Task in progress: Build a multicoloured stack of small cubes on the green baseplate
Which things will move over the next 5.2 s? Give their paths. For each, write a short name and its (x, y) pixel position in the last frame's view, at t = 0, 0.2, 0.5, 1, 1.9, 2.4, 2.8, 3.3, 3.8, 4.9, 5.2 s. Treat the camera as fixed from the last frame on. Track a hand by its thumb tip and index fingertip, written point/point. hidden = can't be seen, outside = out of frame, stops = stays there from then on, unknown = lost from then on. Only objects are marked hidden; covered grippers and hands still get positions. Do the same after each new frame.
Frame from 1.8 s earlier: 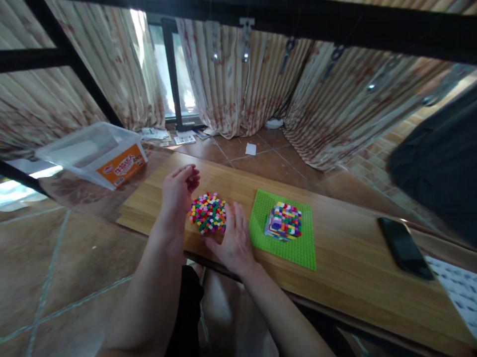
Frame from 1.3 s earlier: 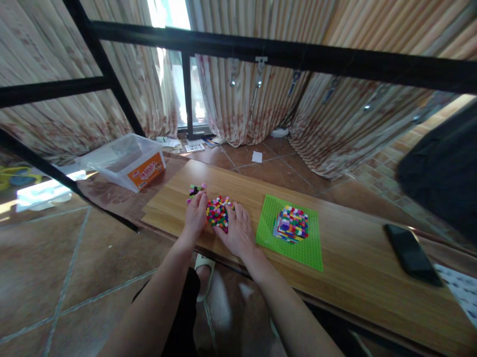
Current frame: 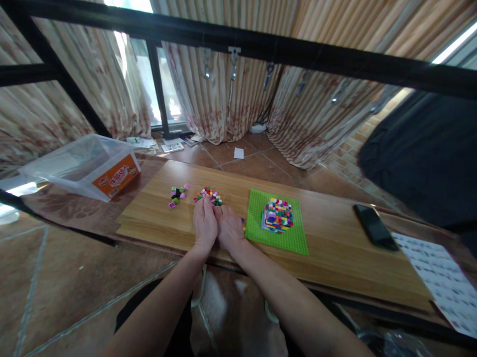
handful of multicoloured small cubes: hidden hidden hidden hidden hidden hidden hidden (204, 222) (210, 235) (217, 215) (210, 215)
left hand: (206, 200)/(214, 197) (205, 199)/(214, 197) (207, 200)/(215, 198) (206, 200)/(215, 198) (203, 199)/(214, 197) (207, 194)/(218, 193) (209, 197)/(216, 189) (207, 207)/(209, 208) (216, 221)/(217, 227) (214, 205)/(220, 201) (212, 203)/(216, 196)
right hand: (215, 216)/(214, 215) (215, 217)/(214, 216) (216, 217)/(216, 217) (215, 216)/(216, 219) (215, 208)/(218, 215) (241, 186)/(236, 198) (199, 185)/(202, 195) (232, 196)/(233, 193) (222, 218)/(224, 216) (232, 189)/(225, 197) (219, 191)/(214, 203)

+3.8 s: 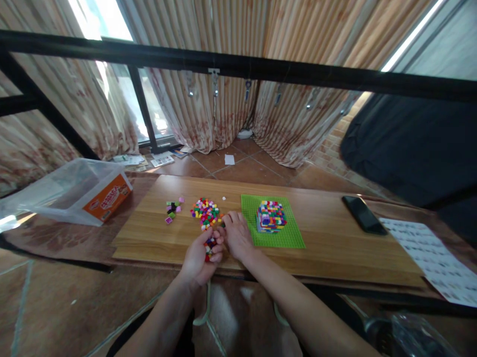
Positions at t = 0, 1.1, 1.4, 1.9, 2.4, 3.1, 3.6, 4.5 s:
handful of multicoloured small cubes: (211, 246) (216, 224) (209, 226) (204, 222) (191, 221) (196, 220) (199, 219) (245, 217)
small white cube: (224, 198) (224, 198) (224, 198) (224, 198) (224, 198) (224, 198) (224, 198) (300, 195)
left hand: (215, 231)/(217, 236) (212, 215)/(218, 211) (210, 213)/(213, 206) (203, 210)/(204, 207) (190, 209)/(190, 208) (213, 214)/(216, 212) (196, 206)/(198, 208) (242, 199)/(245, 208)
right hand: (221, 226)/(223, 224) (228, 197)/(222, 206) (215, 201)/(212, 213) (236, 209)/(231, 214) (235, 234)/(233, 234) (209, 222)/(205, 225) (231, 200)/(228, 197) (300, 194)/(299, 195)

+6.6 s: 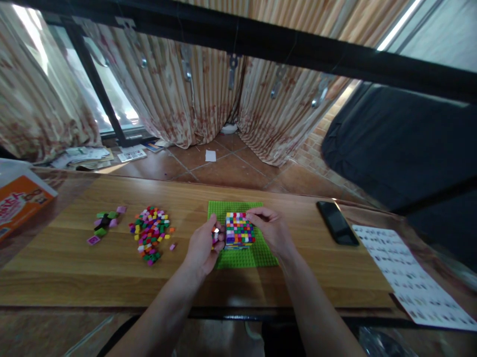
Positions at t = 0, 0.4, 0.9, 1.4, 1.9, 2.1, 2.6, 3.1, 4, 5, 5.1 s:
handful of multicoloured small cubes: (217, 235) (215, 236) (206, 227) stops
small yellow cube: hidden hidden hidden (212, 237) (246, 217) (251, 215) (254, 214) (251, 215) stops
left hand: (217, 214)/(220, 228) (216, 216)/(220, 228) (202, 212)/(205, 212) (206, 212)/(216, 208) (202, 213)/(208, 211) (203, 213)/(211, 211) (204, 214)/(211, 213) (205, 215)/(211, 214) (205, 215)/(212, 214) (203, 214)/(214, 210) (201, 213)/(211, 209)
right hand: (246, 215)/(246, 215) (245, 216)/(246, 215) (252, 217)/(248, 218) (214, 240)/(213, 235) (246, 222)/(244, 217) (250, 220)/(252, 217) (257, 215)/(250, 213) (254, 216)/(244, 211) (251, 216)/(241, 214) (217, 236)/(212, 237) (223, 234)/(216, 234)

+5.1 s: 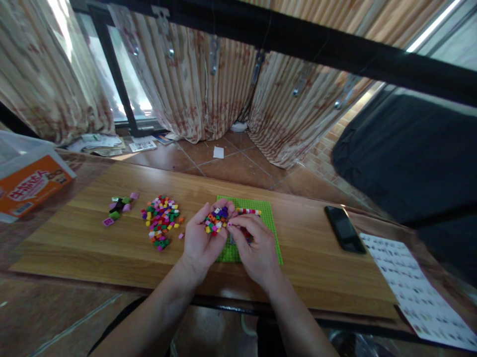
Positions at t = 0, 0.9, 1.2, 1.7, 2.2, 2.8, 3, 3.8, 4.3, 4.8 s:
small pink cube: (229, 225) (267, 209) (261, 216) (259, 213) (259, 212) (259, 213) (259, 212) hidden hidden hidden
small pale pink cube: hidden hidden hidden hidden hidden hidden hidden (221, 233) (234, 226) (261, 213)
right hand: (233, 227)/(226, 226) (269, 213)/(265, 210) (261, 216)/(262, 216) (262, 216)/(259, 216) (262, 216)/(258, 216) (261, 215)/(256, 216) (267, 214)/(264, 213) (223, 237)/(218, 228) (235, 229)/(230, 228) (267, 216)/(261, 215)

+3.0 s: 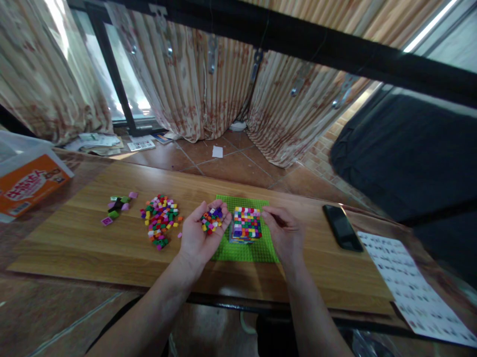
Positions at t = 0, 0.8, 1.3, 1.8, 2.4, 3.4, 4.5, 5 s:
small pale pink cube: hidden (221, 231) (234, 225) (261, 212) (254, 211) stops
right hand: (266, 213)/(263, 212) (222, 235)/(218, 227) (235, 228)/(229, 227) (266, 215)/(260, 214) (258, 215)/(252, 214) (257, 216)/(254, 213) (244, 227)/(238, 219) (226, 231)/(224, 225)

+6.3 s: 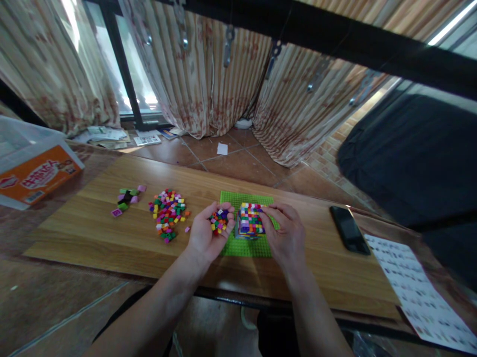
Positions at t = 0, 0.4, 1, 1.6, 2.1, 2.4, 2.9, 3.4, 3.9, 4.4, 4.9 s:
small purple cube: (261, 209) (260, 209) (255, 209) (254, 210) (260, 207) (267, 205) (273, 204) (266, 207) (257, 209) stops
right hand: (263, 214)/(259, 210) (263, 213)/(260, 208) (258, 212)/(256, 209) (256, 213)/(256, 213) (264, 210)/(260, 210) (270, 209)/(266, 208) (270, 208)/(273, 205) (271, 210)/(264, 205) (261, 210)/(256, 208) (258, 208)/(259, 203) (257, 206)/(258, 202)

